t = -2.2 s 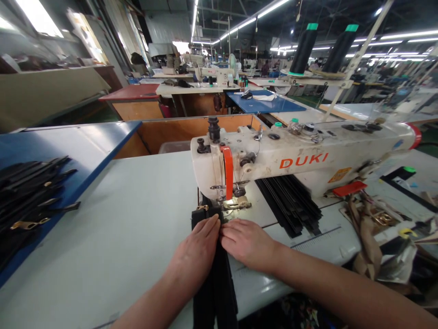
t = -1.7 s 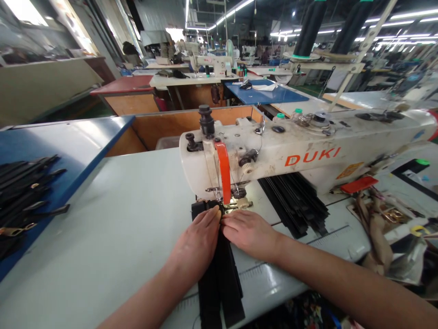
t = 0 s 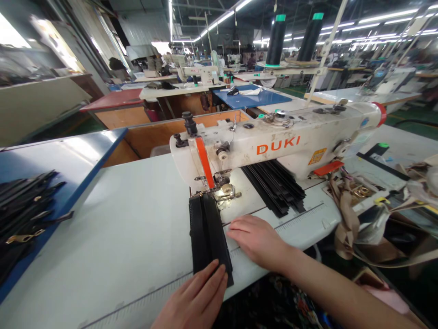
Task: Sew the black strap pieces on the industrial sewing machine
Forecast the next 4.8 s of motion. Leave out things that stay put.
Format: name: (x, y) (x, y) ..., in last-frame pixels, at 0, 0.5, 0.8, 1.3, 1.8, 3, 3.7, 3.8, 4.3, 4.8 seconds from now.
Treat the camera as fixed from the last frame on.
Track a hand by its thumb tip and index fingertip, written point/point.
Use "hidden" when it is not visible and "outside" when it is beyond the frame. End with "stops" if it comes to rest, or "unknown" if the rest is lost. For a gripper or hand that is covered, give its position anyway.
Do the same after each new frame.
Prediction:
black zipper panel with straps: (209, 238) (208, 238) (209, 239) (208, 238) (210, 245) (209, 262) (209, 254) (209, 256) (210, 259) (210, 265)
left hand: (207, 300)/(229, 282) (211, 300)/(229, 281) (213, 299)/(230, 281) (213, 286)/(230, 269) (203, 226)/(215, 209) (201, 242)/(217, 221) (200, 243)/(217, 219) (200, 242)/(217, 220) (202, 242)/(218, 221) (199, 239)/(217, 221)
right hand: (234, 238)/(226, 238) (237, 255)/(225, 251) (237, 255)/(224, 251) (236, 255)/(223, 249) (232, 282)/(224, 260) (216, 265)/(214, 261) (214, 267)/(214, 261) (213, 267)/(214, 260) (214, 268)/(212, 260) (223, 239)/(219, 237)

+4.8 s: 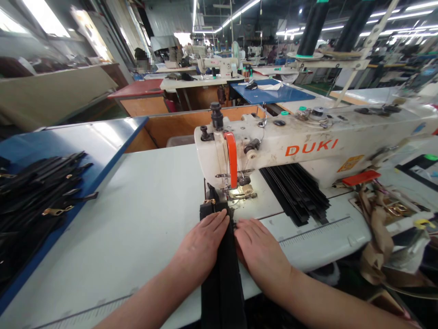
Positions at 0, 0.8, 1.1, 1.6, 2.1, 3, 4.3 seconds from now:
black zipper panel with straps: (222, 264) (223, 253) (224, 247) (226, 246) (223, 235) (223, 235) (220, 218)
left hand: (212, 235)/(231, 219) (227, 220)/(231, 210) (227, 214)/(232, 206) (230, 233)/(233, 217) (226, 301)/(245, 280) (234, 301)/(248, 286) (219, 271)/(238, 257)
right hand: (237, 239)/(232, 236) (231, 226)/(233, 229) (231, 220)/(234, 224) (237, 223)/(232, 221) (258, 275)/(247, 270) (260, 282)/(246, 276) (246, 257)/(241, 257)

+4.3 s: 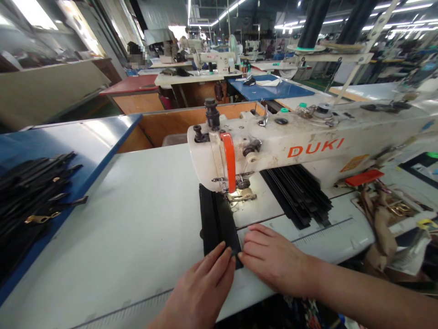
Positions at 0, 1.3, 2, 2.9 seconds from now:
black zipper panel with straps: (218, 222) (200, 210) (195, 256) (183, 252)
left hand: (218, 280)/(237, 264) (206, 256)/(215, 242) (164, 276)/(170, 253) (173, 261)/(165, 264)
right hand: (246, 264)/(241, 263) (235, 229)/(228, 230) (211, 272)/(199, 256) (217, 266)/(203, 250)

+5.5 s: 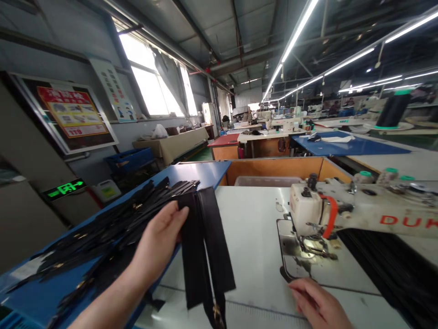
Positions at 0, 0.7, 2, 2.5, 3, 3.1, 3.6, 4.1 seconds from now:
black zipper panel with gold pull: (205, 245) (284, 274) (300, 269) (296, 268) (296, 268) (296, 268) (284, 279) (285, 282)
black strap strip: hidden hidden outside (380, 301) (333, 315) (303, 298) (298, 293) (293, 287)
left hand: (193, 212)/(187, 224) (273, 247)/(270, 231) (289, 278)/(294, 251) (311, 295)/(302, 280) outside (312, 298)/(303, 305) (276, 263)/(287, 249) (283, 255)/(291, 248)

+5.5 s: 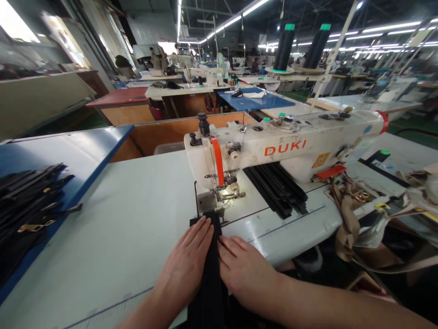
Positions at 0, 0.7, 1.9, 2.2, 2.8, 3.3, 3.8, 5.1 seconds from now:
black zipper panel with gold pull: (205, 272) (208, 268) (207, 271) (207, 270) (207, 269) (208, 273) (210, 250) (215, 243)
black strap strip: (214, 270) (216, 268) (217, 268) (218, 267) (217, 267) (218, 270) (220, 252) (223, 246)
left hand: (202, 254)/(215, 230) (204, 249)/(218, 226) (205, 246)/(219, 227) (205, 246)/(219, 227) (203, 247)/(218, 227) (205, 238)/(218, 225) (213, 220)/(220, 212) (215, 216)/(223, 206)
right hand: (217, 277)/(210, 257) (218, 280)/(214, 261) (221, 275)/(210, 258) (221, 272)/(211, 259) (220, 271)/(213, 260) (219, 246)/(218, 247) (219, 225)/(222, 228) (220, 219)/(223, 222)

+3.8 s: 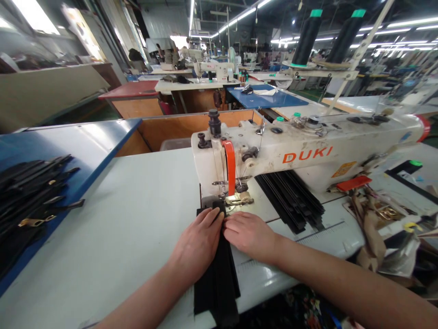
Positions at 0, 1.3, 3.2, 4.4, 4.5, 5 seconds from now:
black zipper panel with gold pull: (214, 262) (219, 255) (218, 244) (214, 273) (213, 270) (214, 268)
black strap strip: (224, 264) (229, 257) (228, 243) (225, 272) (224, 272) (223, 269)
right hand: (225, 233)/(228, 236) (226, 226)/(229, 229) (251, 293)/(241, 278) (226, 273)/(224, 266) (225, 275)/(224, 269) (224, 277)/(223, 268)

